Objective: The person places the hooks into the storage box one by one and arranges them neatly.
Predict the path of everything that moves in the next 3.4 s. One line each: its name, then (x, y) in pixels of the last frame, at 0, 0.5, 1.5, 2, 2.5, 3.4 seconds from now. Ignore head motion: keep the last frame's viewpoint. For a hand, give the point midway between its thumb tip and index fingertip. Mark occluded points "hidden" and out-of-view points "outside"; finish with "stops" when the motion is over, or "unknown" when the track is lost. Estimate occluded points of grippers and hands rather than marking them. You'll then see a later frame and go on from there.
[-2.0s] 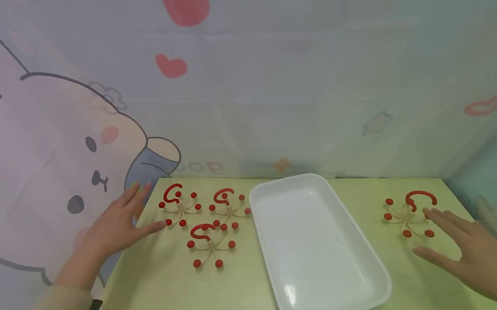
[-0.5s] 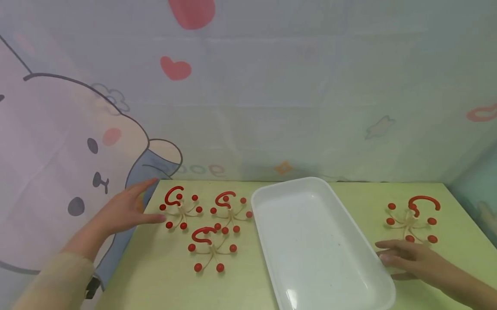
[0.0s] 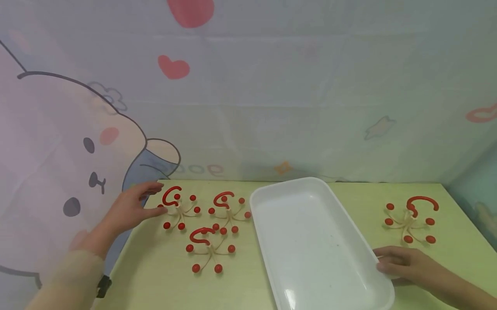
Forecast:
red and cream multi-prong hook: (179, 210) (179, 210) (179, 211) (173, 207) (166, 192) (198, 173)
left hand: (170, 196) (172, 195) (172, 193) (167, 187) (159, 171) (192, 145)

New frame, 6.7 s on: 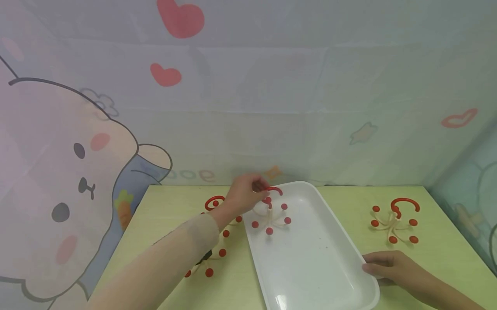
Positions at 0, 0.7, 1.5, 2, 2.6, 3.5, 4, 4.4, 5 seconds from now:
left hand: (266, 190) (265, 193) (260, 192) (255, 188) (241, 188) (218, 193) (214, 197) stops

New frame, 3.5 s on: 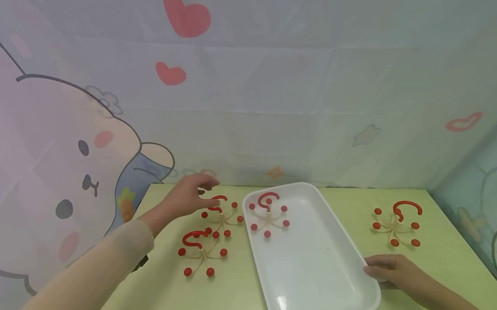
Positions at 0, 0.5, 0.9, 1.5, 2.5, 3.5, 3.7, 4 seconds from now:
red and cream multi-prong hook: (222, 216) (222, 216) (222, 216) (221, 216) (220, 215) (218, 195) (220, 191) (229, 185)
left hand: (220, 192) (216, 197) (215, 199) (215, 200) (219, 195) (216, 175) (218, 169) (226, 162)

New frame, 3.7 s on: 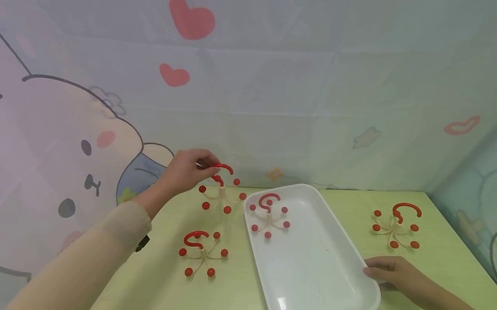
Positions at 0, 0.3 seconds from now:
red and cream multi-prong hook: (222, 191) (231, 185)
left hand: (219, 169) (228, 162)

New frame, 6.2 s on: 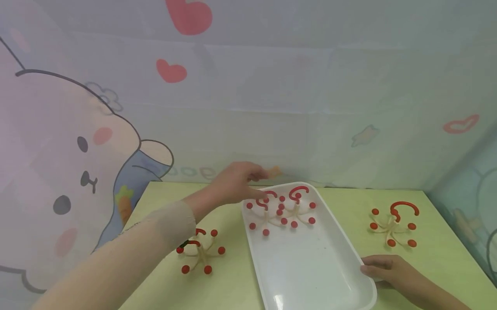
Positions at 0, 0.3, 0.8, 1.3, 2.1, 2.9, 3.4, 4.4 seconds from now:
red and cream multi-prong hook: (200, 251) (200, 251) (200, 251) (200, 251) (200, 251) (205, 248) (205, 249) (228, 236)
left hand: (265, 186) (248, 193) (220, 206) (203, 221) (192, 230) (189, 234) (190, 233) (212, 211)

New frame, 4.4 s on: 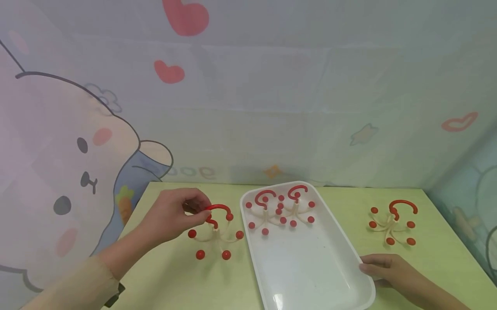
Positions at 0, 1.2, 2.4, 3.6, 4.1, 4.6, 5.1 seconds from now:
red and cream multi-prong hook: (216, 232) (272, 243) (280, 243) (277, 250) stops
left hand: (210, 210) (267, 218) (274, 220) (270, 229) (269, 230) (266, 229) (248, 227)

